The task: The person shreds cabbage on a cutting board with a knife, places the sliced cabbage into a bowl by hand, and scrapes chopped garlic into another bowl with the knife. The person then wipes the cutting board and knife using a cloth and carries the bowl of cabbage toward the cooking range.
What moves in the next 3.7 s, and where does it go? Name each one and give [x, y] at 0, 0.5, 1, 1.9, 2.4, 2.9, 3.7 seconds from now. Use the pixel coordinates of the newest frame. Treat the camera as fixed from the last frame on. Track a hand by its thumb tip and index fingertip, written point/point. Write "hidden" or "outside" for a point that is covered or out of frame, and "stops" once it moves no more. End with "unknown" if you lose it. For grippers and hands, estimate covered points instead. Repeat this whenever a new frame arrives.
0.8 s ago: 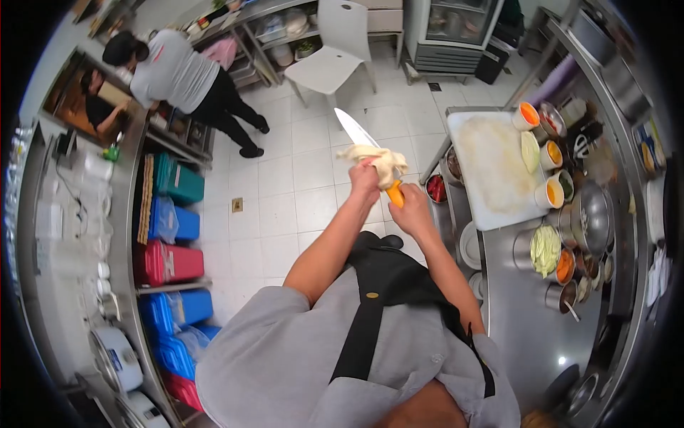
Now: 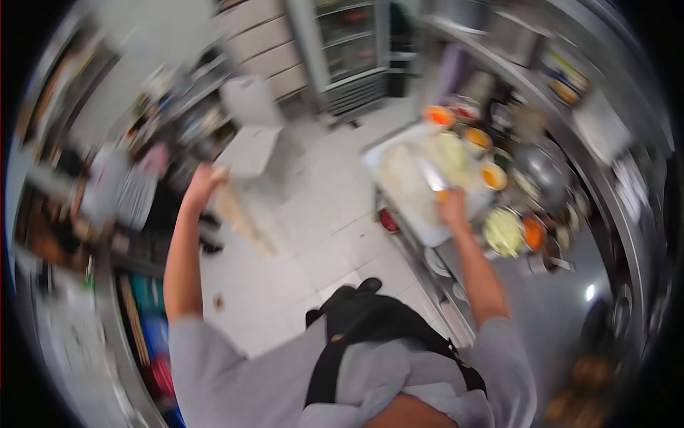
cream wiping cloth: [239, 214] [443, 299] [526, 330] [506, 235] [466, 272] [483, 209] hidden
steel bowl of sliced cabbage: [502, 232] [502, 232] [500, 235] [308, 250] [275, 200] [289, 130] [367, 57]
purple towel: [451, 70] [451, 70] [451, 70] [451, 70] [451, 70] [451, 70] [494, 82]
left hand: [226, 176]/[226, 179] [461, 234]/[459, 235] [490, 239]/[488, 237] [284, 265]/[284, 266] [254, 209]/[253, 211] [271, 137]/[270, 138] [355, 57]/[354, 57]
right hand: [436, 203]/[445, 194] [452, 295]/[453, 273] [517, 326]/[521, 328] [497, 235]/[502, 223] [484, 268]/[485, 267] [473, 215]/[470, 217] [435, 91]/[451, 100]

